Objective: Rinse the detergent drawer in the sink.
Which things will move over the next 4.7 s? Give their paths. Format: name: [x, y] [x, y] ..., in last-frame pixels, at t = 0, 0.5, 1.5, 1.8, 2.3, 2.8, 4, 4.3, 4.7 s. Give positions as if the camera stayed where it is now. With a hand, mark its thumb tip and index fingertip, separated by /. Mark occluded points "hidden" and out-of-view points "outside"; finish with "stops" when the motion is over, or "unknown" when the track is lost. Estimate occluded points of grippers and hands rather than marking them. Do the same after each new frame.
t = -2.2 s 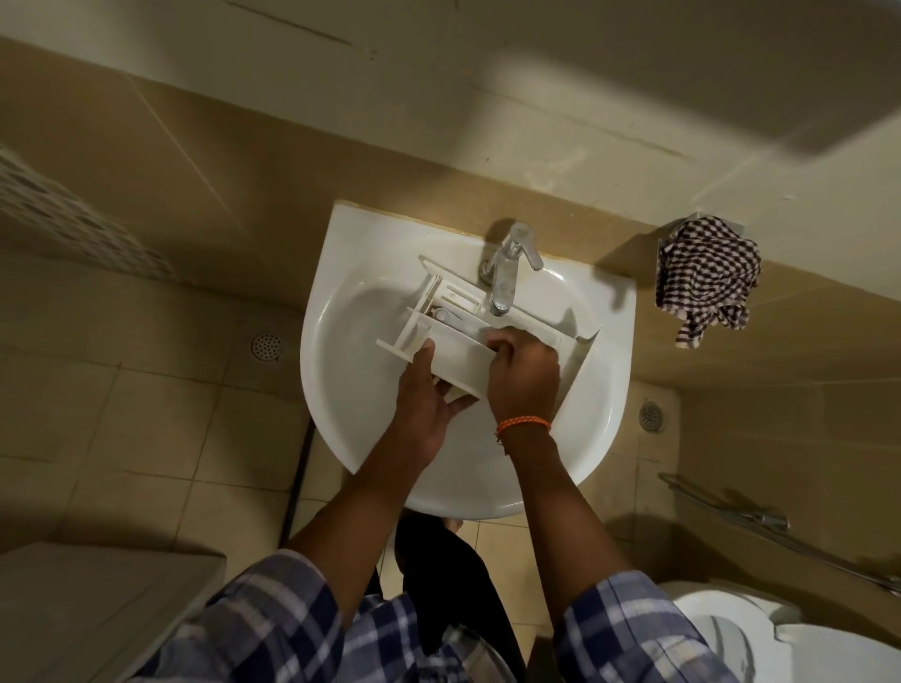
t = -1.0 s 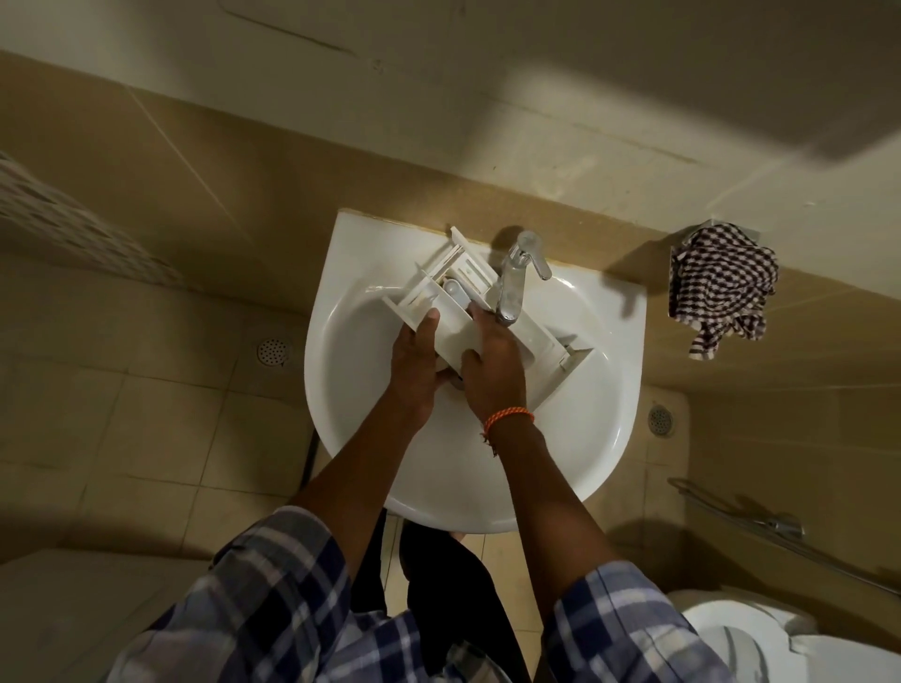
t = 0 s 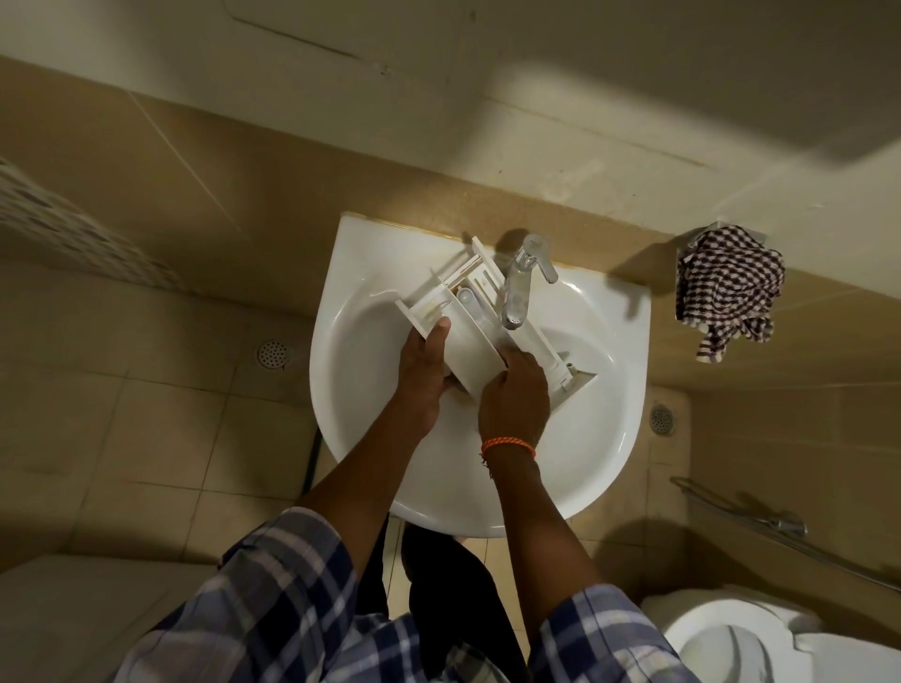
white detergent drawer: [493, 332] [489, 337] [505, 378] [492, 373] [471, 364] [451, 369] [416, 358] [414, 369] [440, 366]
left hand: [450, 320]/[441, 307] [443, 324]/[440, 312] [451, 382]/[475, 386] [438, 376]/[457, 374] [439, 374]/[410, 346] [456, 395]/[410, 348] [423, 351]/[352, 317] [375, 352]/[338, 328] [394, 361]/[384, 343]
right hand: [505, 374]/[504, 341] [497, 366]/[497, 338] [500, 391]/[489, 371] [494, 380]/[473, 353] [505, 382]/[486, 372] [489, 384]/[470, 384] [526, 396]/[521, 372] [524, 367]/[512, 357] [545, 349]/[538, 337]

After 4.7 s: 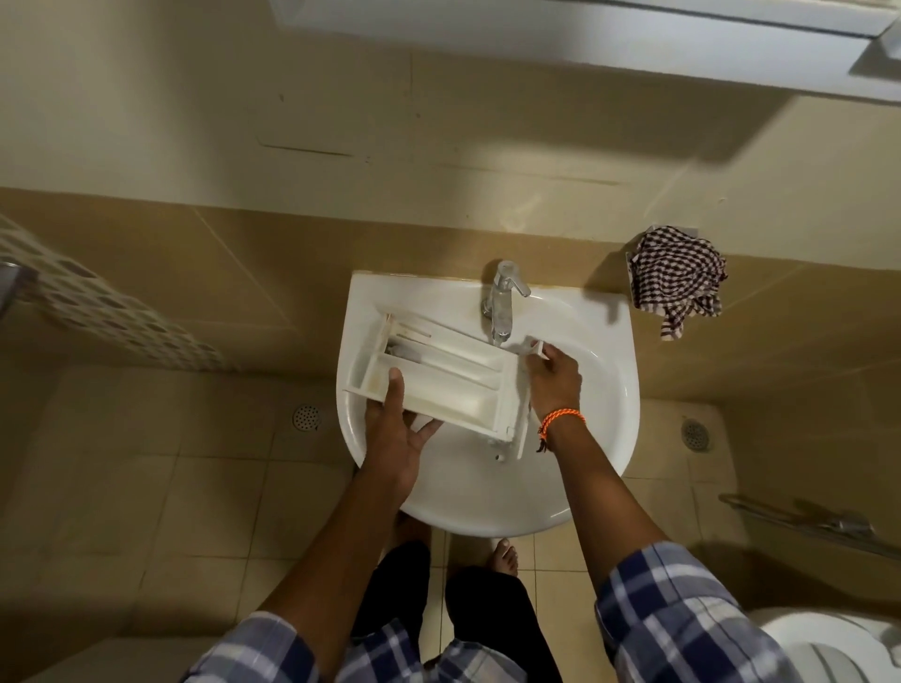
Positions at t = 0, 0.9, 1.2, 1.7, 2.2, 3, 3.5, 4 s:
white detergent drawer: [445, 380] [508, 379] [502, 376] [495, 379] [475, 380] [500, 376] [494, 391] [503, 390]
left hand: [403, 377]/[396, 368] [447, 363]/[470, 373] [441, 367]/[465, 377] [436, 365]/[447, 375] [412, 370]/[429, 380] [451, 373]/[460, 387] [447, 349]/[456, 362] [457, 389]/[466, 368]
right hand: [534, 354]/[528, 346] [581, 376]/[589, 333] [504, 366]/[506, 357] [479, 355]/[487, 359] [496, 362]/[510, 360] [530, 376]/[522, 353] [505, 417]/[499, 368] [511, 376]/[519, 353]

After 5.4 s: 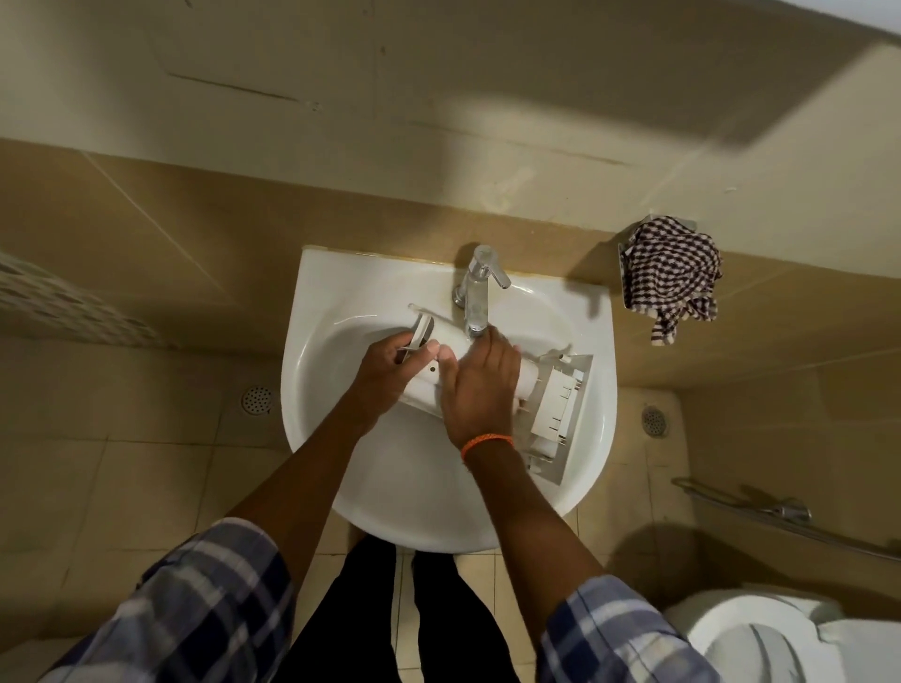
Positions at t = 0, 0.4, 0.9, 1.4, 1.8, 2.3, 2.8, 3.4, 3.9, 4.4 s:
white detergent drawer: [493, 383] [487, 385] [486, 376] [491, 376] [491, 374] [490, 375] [487, 373] [492, 380] [486, 376] [421, 379]
left hand: [435, 344]/[432, 361] [426, 343]/[404, 372] [431, 318]/[419, 327] [435, 319]/[425, 330] [430, 321]/[425, 326] [431, 320]/[425, 326] [432, 320]/[424, 327] [433, 319]/[424, 327] [427, 320]/[422, 330] [371, 337]/[360, 351]
right hand: [454, 345]/[482, 331] [489, 358]/[506, 336] [468, 375]/[511, 349] [432, 396]/[492, 374] [435, 396]/[454, 348] [445, 419]/[473, 367] [463, 385]/[523, 360] [415, 398]/[444, 358] [461, 422]/[477, 366] [473, 391]/[506, 343]

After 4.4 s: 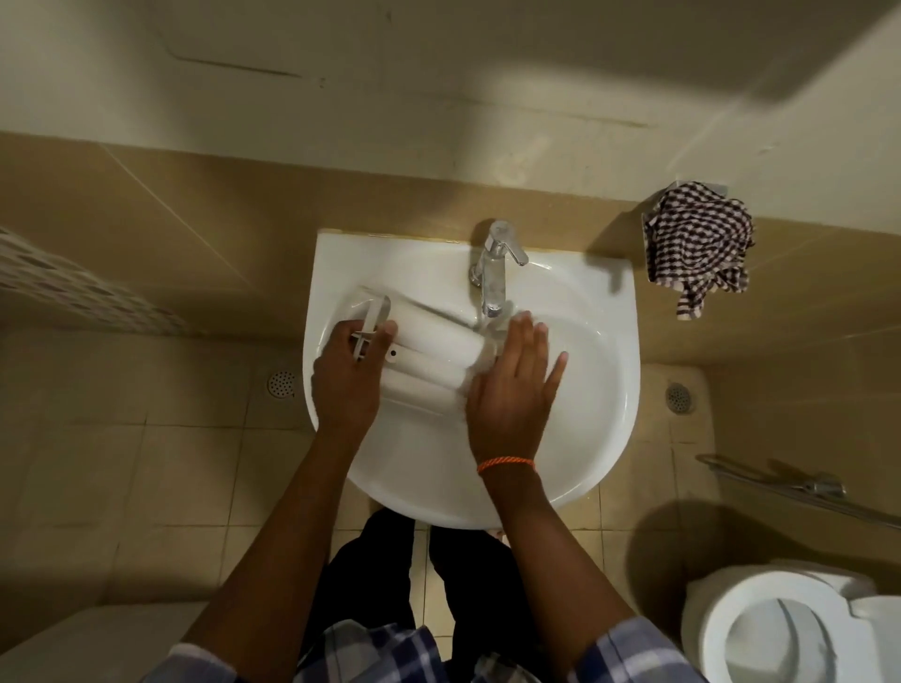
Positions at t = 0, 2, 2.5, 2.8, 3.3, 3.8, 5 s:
white detergent drawer: [439, 360] [443, 397] [374, 388] [413, 376] [428, 386] [437, 399] [428, 376]
right hand: [492, 371]/[524, 322] [511, 321]/[487, 334] [464, 346]/[460, 368] [494, 323]/[501, 358] [508, 312]/[498, 319] [526, 332]/[517, 345] [456, 337]/[444, 302]

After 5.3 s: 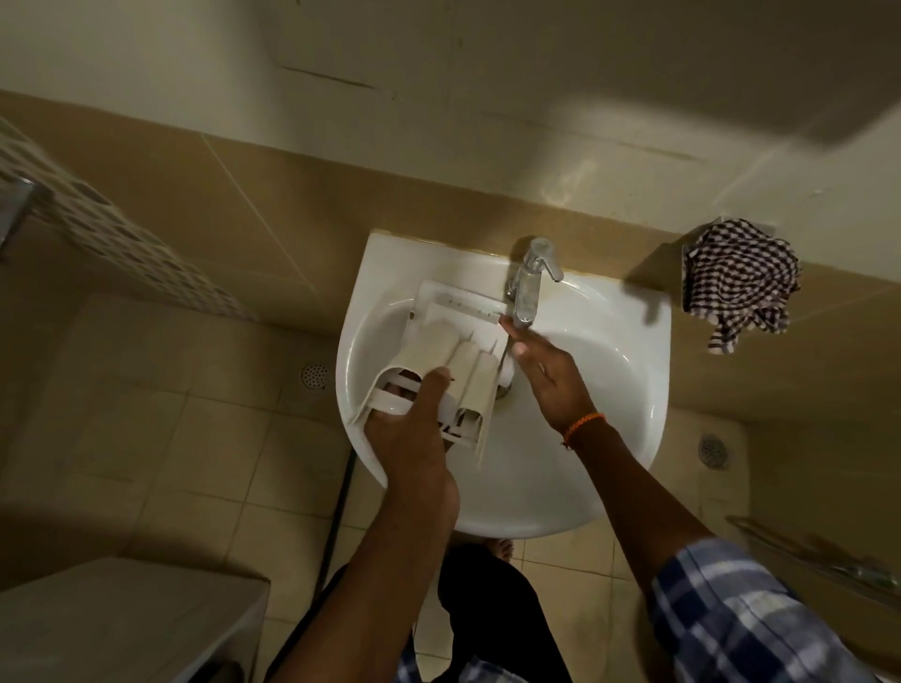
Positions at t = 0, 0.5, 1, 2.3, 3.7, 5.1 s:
white detergent drawer: [442, 366] [456, 357] [463, 352] [465, 368] [493, 382] [521, 368]
left hand: [448, 371]/[416, 361] [454, 344]/[430, 342] [471, 378]/[456, 344] [505, 418]/[453, 360] [495, 423]/[492, 409] [500, 411]/[506, 398]
right hand: [517, 342]/[505, 317] [527, 349]/[519, 316] [535, 364]/[529, 323] [519, 327]/[513, 304] [553, 356]/[546, 347] [525, 349]/[522, 337]

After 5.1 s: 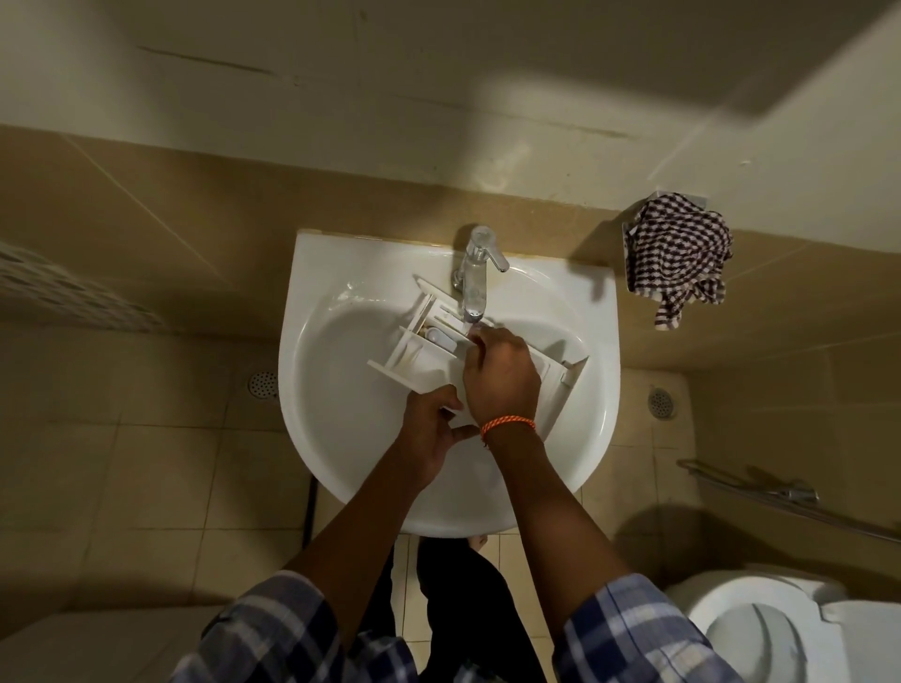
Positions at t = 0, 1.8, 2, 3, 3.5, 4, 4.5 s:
white detergent drawer: [476, 363] [432, 379] [417, 384] [439, 424] [443, 430] [478, 451] [503, 370]
left hand: [460, 409]/[464, 396] [434, 408]/[427, 390] [418, 387]/[372, 363] unknown
right hand: [478, 344]/[473, 330] [492, 343]/[489, 353] [517, 302]/[519, 272] [475, 381]/[475, 385] [485, 375]/[493, 383] [549, 378]/[542, 391] [646, 292]/[666, 252]

